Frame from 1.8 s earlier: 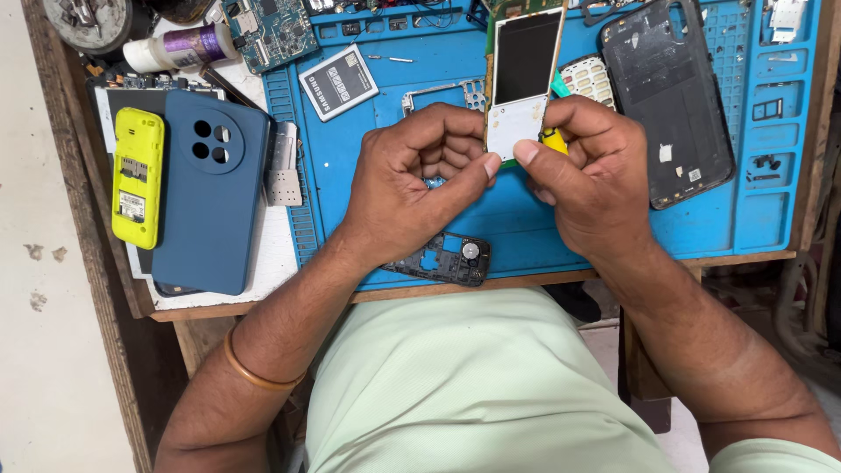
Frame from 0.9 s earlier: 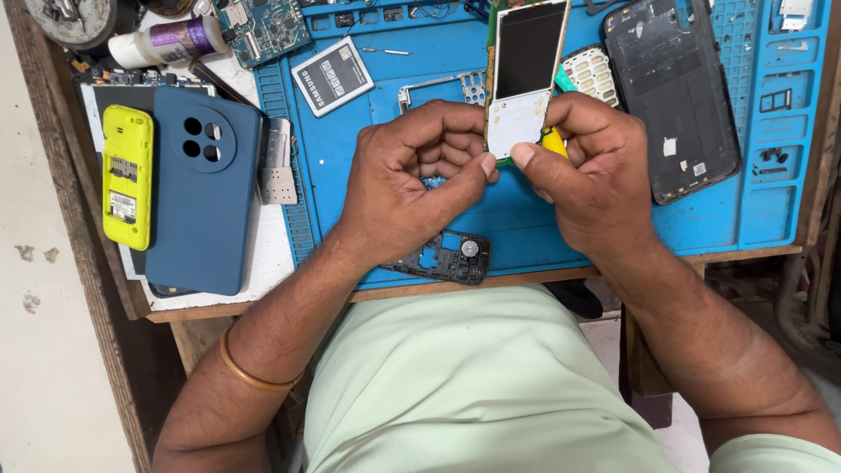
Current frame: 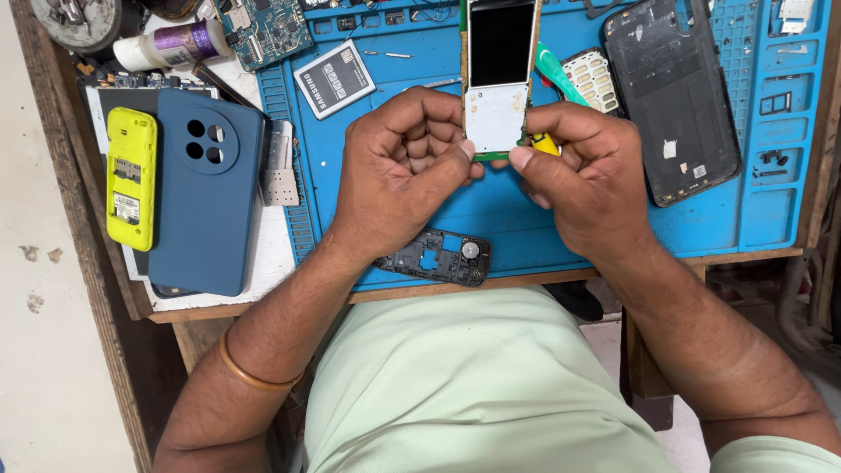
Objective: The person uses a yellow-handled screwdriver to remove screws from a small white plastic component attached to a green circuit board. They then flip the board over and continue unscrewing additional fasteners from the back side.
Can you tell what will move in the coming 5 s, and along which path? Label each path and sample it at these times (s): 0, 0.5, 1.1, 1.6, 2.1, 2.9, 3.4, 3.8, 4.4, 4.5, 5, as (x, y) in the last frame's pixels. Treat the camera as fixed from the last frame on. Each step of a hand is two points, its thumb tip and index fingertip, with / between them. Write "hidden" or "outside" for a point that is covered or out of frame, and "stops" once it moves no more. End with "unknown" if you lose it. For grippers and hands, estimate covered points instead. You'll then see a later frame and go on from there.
green phone circuit board with screen and white keypad film: (499, 68) (502, 73) (505, 64) (506, 70) (488, 69) (506, 80) (504, 82) (500, 90) (520, 82) (519, 82) (514, 71)
yellow and black screwdriver: (544, 145) (548, 146) (547, 140) (551, 147) (545, 146) (551, 151) (550, 151) (547, 151) (556, 142) (556, 142) (561, 146)
left hand: (465, 144)/(471, 123) (470, 152)/(474, 129) (474, 154)/(477, 116) (476, 159)/(473, 126) (464, 154)/(464, 129) (474, 152)/(475, 138) (467, 144)/(475, 135) (466, 150)/(461, 150) (489, 160)/(486, 137) (489, 160)/(486, 137) (487, 154)/(492, 117)
right hand: (522, 152)/(508, 130) (521, 151)/(515, 137) (522, 147)/(511, 132) (519, 150)/(514, 131) (511, 154)/(507, 136) (524, 152)/(524, 152) (521, 154)/(520, 154) (516, 152)/(518, 152) (530, 145)/(529, 148) (530, 145)/(532, 150) (515, 150)/(528, 139)

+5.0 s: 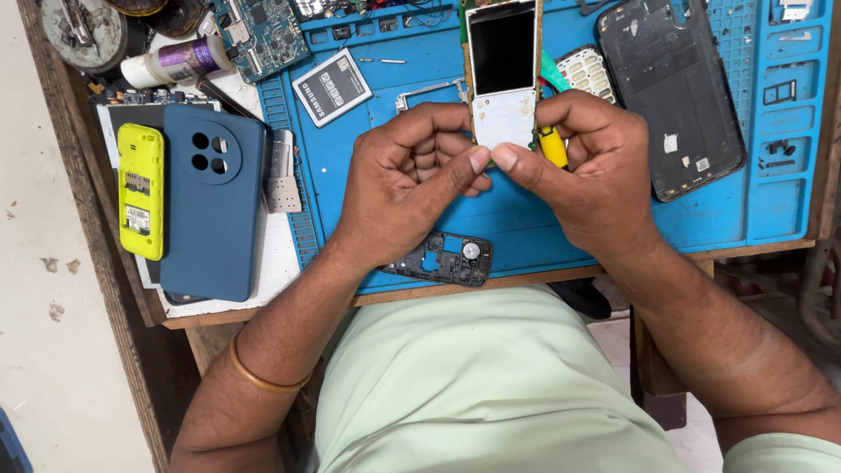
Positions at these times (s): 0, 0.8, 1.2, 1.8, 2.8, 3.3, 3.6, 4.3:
green phone circuit board with screen and white keypad film: (502, 74) (468, 105) (484, 92) (506, 107) (417, 54) (443, 62) (454, 68) (454, 70)
yellow and black screwdriver: (552, 146) (531, 163) (539, 157) (542, 147) (571, 108) (647, 87) (586, 143) (551, 169)
left hand: (477, 156)/(482, 119) (468, 141)/(461, 143) (468, 146)/(480, 119) (485, 160)/(491, 122) (411, 98)/(419, 81) (434, 109)/(444, 89) (445, 118)/(451, 89) (443, 116)/(452, 87)
right hand: (506, 151)/(519, 140) (490, 179)/(498, 163) (499, 165)/(504, 149) (513, 152)/(510, 144) (551, 225)/(564, 75) (678, 86)/(620, 120) (594, 139)/(568, 140) (534, 155)/(528, 136)

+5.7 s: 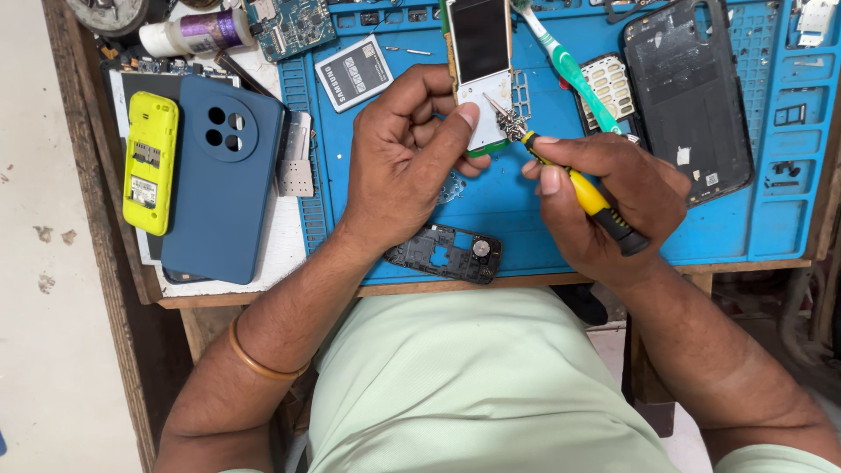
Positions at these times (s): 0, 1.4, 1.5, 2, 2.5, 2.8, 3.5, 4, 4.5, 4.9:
green phone circuit board with screen and white keypad film: (480, 66) (478, 60) (477, 62) (475, 62) (484, 71) (483, 68) (484, 59) (477, 55) (492, 58) (495, 58)
yellow and black screwdriver: (568, 175) (585, 164) (584, 166) (569, 172) (563, 179) (559, 177) (553, 176) stops
left hand: (469, 111)/(479, 88) (460, 103)/(475, 84) (460, 102)/(476, 83) (460, 106)/(473, 87) (467, 107)/(474, 101) (467, 109)/(479, 97) (456, 100)/(481, 80) (449, 101)/(477, 74) (461, 109)/(480, 70) (462, 110)/(482, 70)
right hand: (543, 157)/(546, 137) (571, 152)/(566, 132) (568, 154)/(563, 134) (551, 158)/(553, 144) (542, 164)/(545, 151) (537, 161)/(538, 147) (532, 166)/(532, 153) stops

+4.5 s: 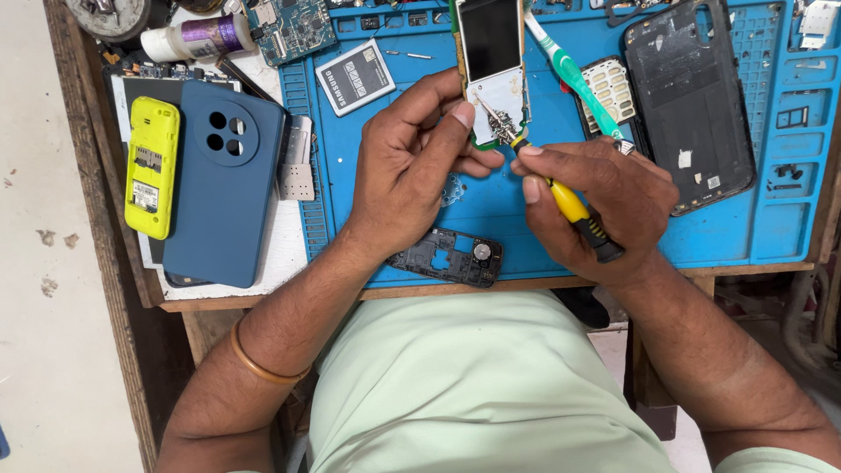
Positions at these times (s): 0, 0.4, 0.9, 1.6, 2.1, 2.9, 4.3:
green phone circuit board with screen and white keypad film: (493, 62) (496, 62) (495, 62) (486, 58) (485, 59) (476, 62) (473, 59)
yellow and black screwdriver: (552, 180) (549, 178) (552, 175) (543, 180) (545, 181) (565, 169) (564, 166)
left hand: (462, 113)/(481, 73) (463, 114)/(482, 74) (464, 114)/(481, 72) (457, 104)/(478, 75) (455, 105)/(477, 75) (448, 102)/(472, 81) (447, 100)/(469, 79)
right hand: (530, 170)/(531, 154) (530, 170)/(529, 154) (538, 169)/(539, 155) (527, 169)/(524, 156) (526, 173)/(528, 157) (549, 158)/(552, 141) (546, 160)/(549, 147)

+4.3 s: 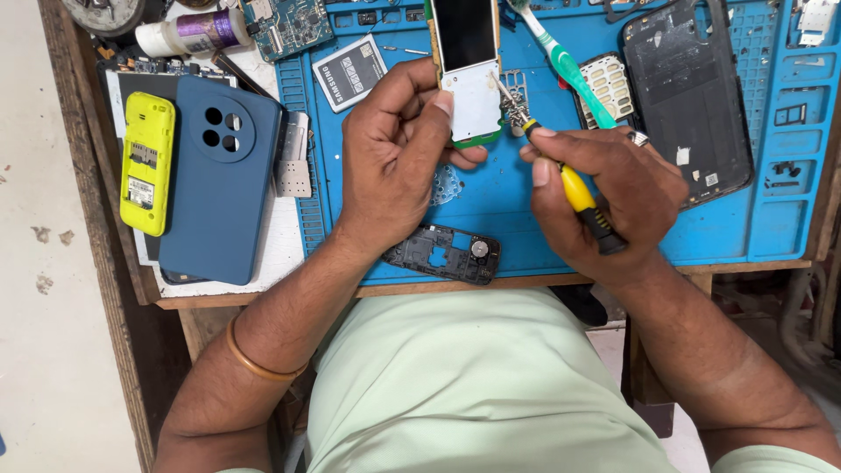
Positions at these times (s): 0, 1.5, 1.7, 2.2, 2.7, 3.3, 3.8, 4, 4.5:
green phone circuit board with screen and white keypad film: (468, 56) (448, 46) (483, 59) (505, 73) (524, 104) (523, 101) (495, 94) (499, 96) (506, 117)
yellow and black screwdriver: (559, 164) (491, 80) stops
green and white toothbrush: (566, 66) (568, 53) (590, 50) stops
left hand: (442, 98)/(464, 76) (428, 89)/(439, 65) (460, 109)/(470, 79) (486, 132)/(487, 98) (499, 152)/(504, 117) (481, 169)/(483, 72) (498, 138)/(500, 124) (500, 143)/(506, 116) (502, 167)/(518, 121)
right hand: (542, 158)/(544, 144) (473, 197)/(512, 123) (491, 165)/(516, 136) (512, 169)/(520, 160) (512, 170)/(528, 167) (536, 161)/(542, 155) (526, 159)/(536, 124) (522, 142)/(531, 130) (529, 137)/(547, 127)

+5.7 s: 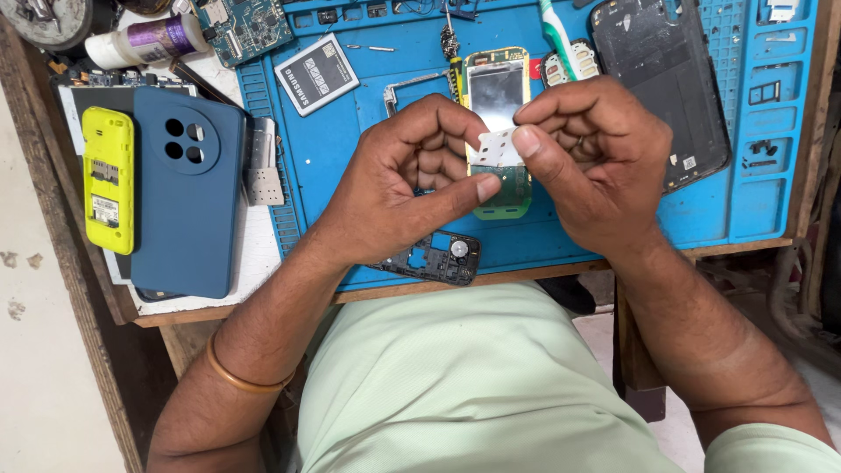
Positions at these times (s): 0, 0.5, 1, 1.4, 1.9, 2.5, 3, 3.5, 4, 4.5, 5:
green phone circuit board with screen and white keypad film: (498, 130) (478, 128) (482, 121) (487, 127) (491, 124) (484, 124) (466, 105) (488, 120) (482, 119) (374, 43) (378, 37)
yellow and black screwdriver: (459, 81) (459, 81) (459, 81) (459, 81) (459, 81) (459, 81) (459, 81) (459, 81) (459, 81) (459, 81) (541, 79)
left hand: (489, 187)/(483, 150) (461, 137)/(459, 144) (471, 151)/(468, 145) (477, 158)/(472, 156) (468, 148)/(459, 133) (461, 139)/(451, 117) (453, 131)/(441, 110) (473, 156)/(470, 142) (466, 148)/(458, 128) (355, 66)/(333, 48) (360, 68)/(338, 49)
right hand: (525, 132)/(534, 117) (522, 137)/(505, 133) (519, 146)/(524, 134) (520, 143)/(526, 137) (520, 140)/(541, 127) (519, 144)/(526, 129) (505, 164)/(524, 74) (501, 168)/(496, 138) (502, 171)/(494, 135) (448, 183)/(452, 135) (597, 88)/(578, 84)

